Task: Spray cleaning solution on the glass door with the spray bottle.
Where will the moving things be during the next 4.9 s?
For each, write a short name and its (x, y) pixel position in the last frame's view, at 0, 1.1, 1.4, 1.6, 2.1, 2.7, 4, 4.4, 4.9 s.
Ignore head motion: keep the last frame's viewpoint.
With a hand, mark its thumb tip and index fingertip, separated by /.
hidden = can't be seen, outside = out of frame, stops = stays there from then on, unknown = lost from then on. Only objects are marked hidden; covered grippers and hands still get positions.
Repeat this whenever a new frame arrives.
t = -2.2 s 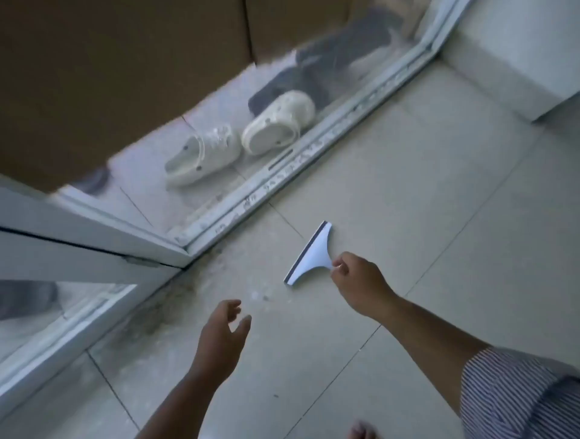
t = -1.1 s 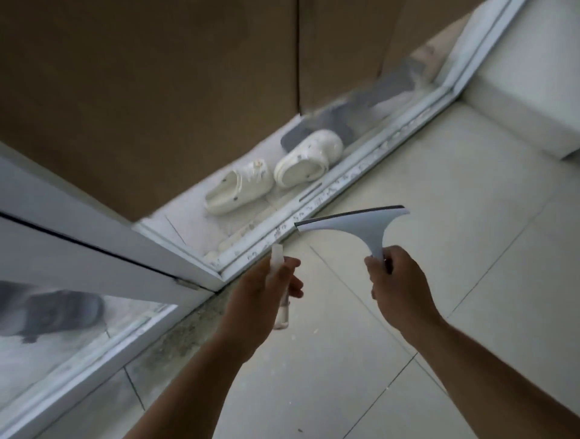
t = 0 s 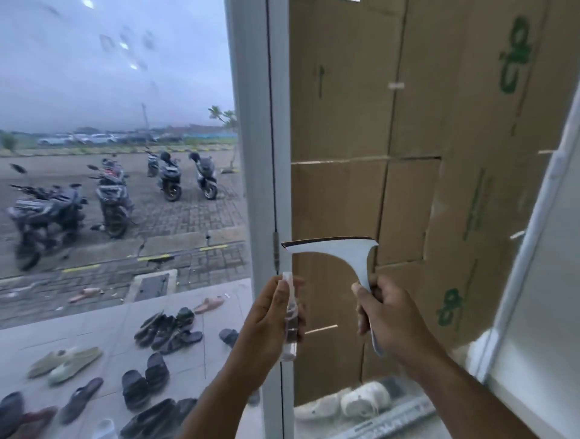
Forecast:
light blue squeegee: (353, 256) outside outside outside outside outside outside outside outside
small clear spray bottle: (290, 319) outside outside outside outside outside outside (110, 32) (73, 56)
left hand: (287, 283)/(307, 289) outside outside outside outside outside outside outside/(117, 19) outside/(82, 49)
right hand: (356, 284)/(358, 298) outside outside outside outside outside outside outside outside

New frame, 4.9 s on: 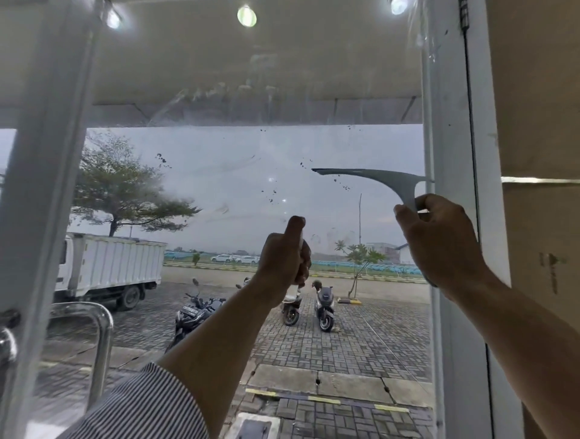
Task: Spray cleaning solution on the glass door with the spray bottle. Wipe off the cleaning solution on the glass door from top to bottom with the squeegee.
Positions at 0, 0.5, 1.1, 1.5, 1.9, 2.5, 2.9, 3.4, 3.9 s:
light blue squeegee: (402, 186) (354, 178) (196, 163) (171, 157) (135, 162) (76, 141) (63, 143) (74, 146) (107, 154)
small clear spray bottle: (296, 262) (223, 252) (109, 237) (86, 245) (66, 239) (38, 217) (26, 209) (44, 206) (71, 201)
left hand: (301, 221)/(307, 260) (227, 214)/(228, 249) (124, 199)/(108, 234) (102, 208)/(84, 240) (78, 202)/(67, 233) (41, 179)/(46, 216) (30, 173)/(34, 207) (44, 172)/(52, 204) (70, 167)/(80, 199)
right hand: (400, 203)/(397, 213) (343, 198)/(345, 190) (199, 163)/(196, 187) (180, 156)/(169, 177) (143, 170)/(137, 173) (63, 130)/(97, 141) (50, 141)/(84, 149) (70, 140)/(85, 145) (102, 145)/(118, 146)

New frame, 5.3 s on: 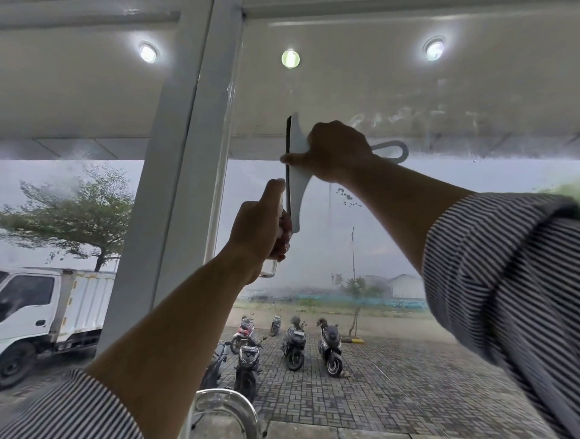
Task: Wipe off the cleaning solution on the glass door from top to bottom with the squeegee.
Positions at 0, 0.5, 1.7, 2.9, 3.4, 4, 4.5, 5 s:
light blue squeegee: (300, 169) (337, 168) (368, 158) (532, 150) (477, 153) (554, 146) outside (546, 143)
small clear spray bottle: (275, 231) (307, 232) (338, 212) (462, 199) (472, 212) (523, 212) (579, 212) (560, 207)
left hand: (279, 183)/(289, 227) (312, 188)/(320, 230) (345, 166)/(353, 209) (472, 150)/(480, 196) (480, 165)/(492, 212) (534, 163)/(542, 208) outside (572, 154)/outside
right hand: (283, 157)/(315, 155) (332, 151)/(359, 148) (359, 143)/(381, 134) (520, 134)/(568, 131) (472, 135)/(497, 127) (542, 130)/outside outside (544, 123)/(563, 119)

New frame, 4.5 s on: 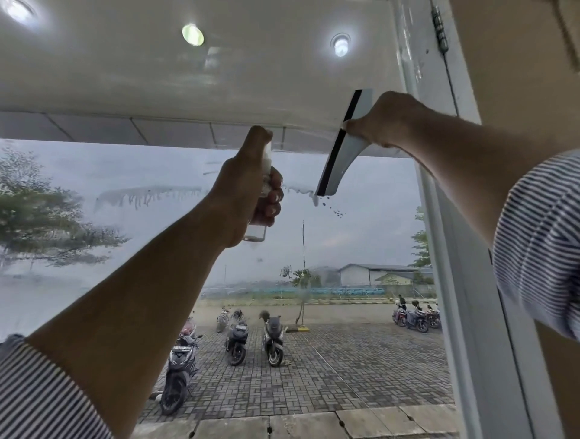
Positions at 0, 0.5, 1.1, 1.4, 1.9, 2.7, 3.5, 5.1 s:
light blue squeegee: (351, 142) (288, 121) (304, 132) (355, 137) (367, 170) (366, 121) (357, 129) (320, 131)
small clear spray bottle: (262, 188) (220, 181) (246, 194) (276, 187) (268, 185) (234, 191) (255, 188) (226, 199)
left hand: (274, 136)/(277, 185) (233, 122)/(235, 177) (259, 143)/(260, 193) (289, 135)/(290, 183) (280, 128)/(284, 179) (250, 125)/(250, 185) (269, 123)/(274, 187) (242, 140)/(241, 200)
right hand: (341, 124)/(372, 125) (270, 97)/(306, 97) (287, 119)/(324, 109) (344, 123)/(377, 116) (361, 149)/(391, 165) (347, 133)/(432, 84) (335, 115)/(369, 131) (320, 131)/(332, 137)

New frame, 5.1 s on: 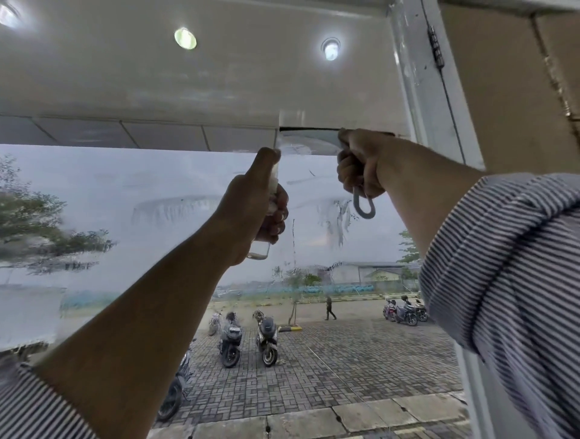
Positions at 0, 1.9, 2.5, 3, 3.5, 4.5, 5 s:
light blue squeegee: (339, 142) hidden (291, 107) (293, 137) (333, 184) (357, 146) (299, 99)
small clear spray bottle: (267, 207) (215, 205) (207, 200) (200, 214) (239, 207) (247, 192) (235, 191)
left hand: (280, 154)/(283, 208) (224, 151)/(228, 206) (217, 144)/(219, 199) (212, 161)/(214, 214) (249, 153)/(254, 204) (257, 145)/(257, 189) (246, 146)/(245, 188)

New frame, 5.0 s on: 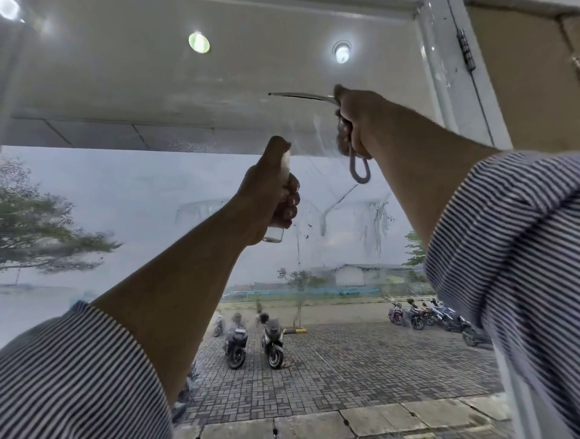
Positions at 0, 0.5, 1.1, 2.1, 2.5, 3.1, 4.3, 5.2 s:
light blue squeegee: (336, 102) (272, 134) (314, 163) (204, 172) (247, 163) (332, 166) (332, 170) (379, 168)
small clear spray bottle: (281, 193) (229, 208) (228, 222) (143, 221) (169, 219) (256, 218) (257, 219) (294, 221)
left hand: (293, 148)/(292, 190) (241, 156)/(244, 206) (240, 171)/(241, 219) (154, 169)/(159, 219) (182, 167)/(184, 217) (267, 170)/(271, 217) (268, 170)/(273, 220) (305, 168)/(310, 219)
right hand: (337, 97)/(341, 114) (274, 134)/(286, 147) (306, 162)/(348, 171) (189, 158)/(232, 157) (233, 153)/(276, 152) (319, 156)/(361, 155) (329, 152)/(356, 150) (380, 149)/(399, 159)

